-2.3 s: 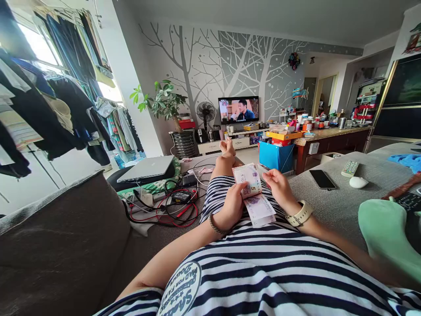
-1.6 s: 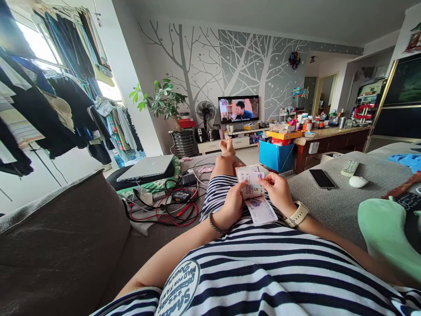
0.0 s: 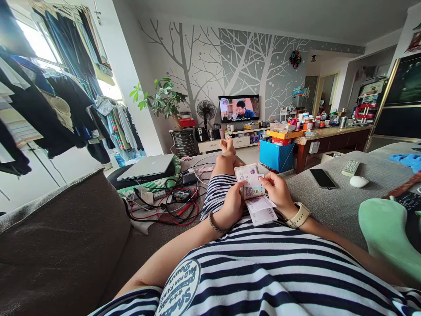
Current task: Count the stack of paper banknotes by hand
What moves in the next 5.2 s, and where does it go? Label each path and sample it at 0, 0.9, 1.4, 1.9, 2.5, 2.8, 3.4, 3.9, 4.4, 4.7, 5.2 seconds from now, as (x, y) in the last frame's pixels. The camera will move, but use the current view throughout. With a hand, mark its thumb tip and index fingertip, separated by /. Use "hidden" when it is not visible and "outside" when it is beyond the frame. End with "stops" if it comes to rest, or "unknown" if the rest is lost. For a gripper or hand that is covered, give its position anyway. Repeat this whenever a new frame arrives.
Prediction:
stack of purple banknotes: (255, 194) (257, 192) (258, 190) (260, 189) (260, 188) (260, 188) (262, 188) stops
left hand: (247, 182)/(251, 179) (248, 179)/(254, 176) (254, 182)/(256, 177) (251, 177)/(257, 174) (252, 176)/(257, 174) (254, 177)/(258, 175) (254, 176)/(258, 174) (254, 175)/(258, 173) (256, 175)/(260, 172) (261, 179)/(262, 172) (256, 172)/(261, 171)
right hand: (259, 178)/(263, 185) (262, 176)/(263, 184) (263, 173)/(268, 183) (266, 172)/(270, 183) (267, 172)/(271, 183) (272, 170)/(271, 184) (267, 171)/(271, 180) (268, 170)/(273, 180) (275, 168)/(274, 180) (270, 168)/(273, 178) (270, 169)/(273, 179)

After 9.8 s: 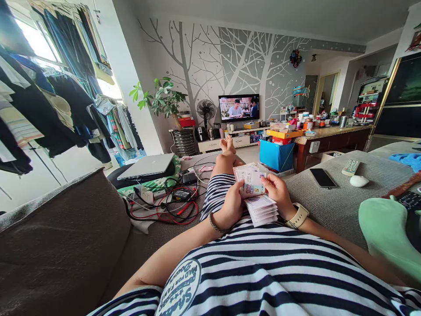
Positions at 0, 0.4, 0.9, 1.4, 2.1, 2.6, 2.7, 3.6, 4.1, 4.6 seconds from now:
stack of purple banknotes: (255, 193) (255, 195) (253, 196) (252, 197) (250, 198) (249, 199) (248, 200) (245, 202) (244, 204) (242, 205)
left hand: (245, 180)/(249, 178) (245, 181)/(250, 178) (244, 183)/(248, 181) (243, 184)/(248, 181) (241, 185)/(246, 183) (240, 186)/(244, 183) (240, 186)/(243, 184) (235, 189)/(240, 184) (234, 191)/(239, 187) (234, 193)/(239, 190)
right hand: (260, 177)/(265, 188) (259, 179)/(262, 185) (264, 177)/(263, 190) (258, 180)/(261, 190) (257, 182)/(259, 192) (257, 182)/(259, 194) (258, 182)/(257, 195) (250, 187)/(253, 195) (249, 188)/(250, 195) (252, 187)/(250, 200)

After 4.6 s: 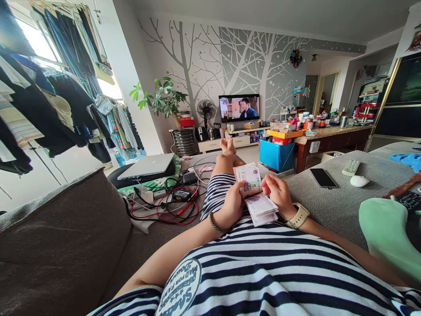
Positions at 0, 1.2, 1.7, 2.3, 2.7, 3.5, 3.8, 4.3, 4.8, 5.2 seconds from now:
stack of purple banknotes: (255, 193) (252, 196) (251, 197) (249, 199) (248, 201) (248, 202) (247, 202) (249, 200) stops
left hand: (246, 182)/(251, 179) (242, 185)/(248, 182) (240, 187)/(245, 185) (240, 188)/(244, 185) (241, 189)/(243, 186) (239, 189)/(243, 186) (239, 190)/(243, 186) (242, 189)/(244, 185) (241, 186)/(245, 182) (241, 186)/(245, 181)
right hand: (265, 176)/(263, 189) (256, 180)/(257, 188) (255, 182)/(259, 187) (259, 183)/(259, 192) (256, 183)/(259, 193) (256, 184)/(258, 194) (260, 182)/(257, 195) (256, 183)/(258, 192) (259, 181)/(261, 192) (260, 181)/(262, 191)

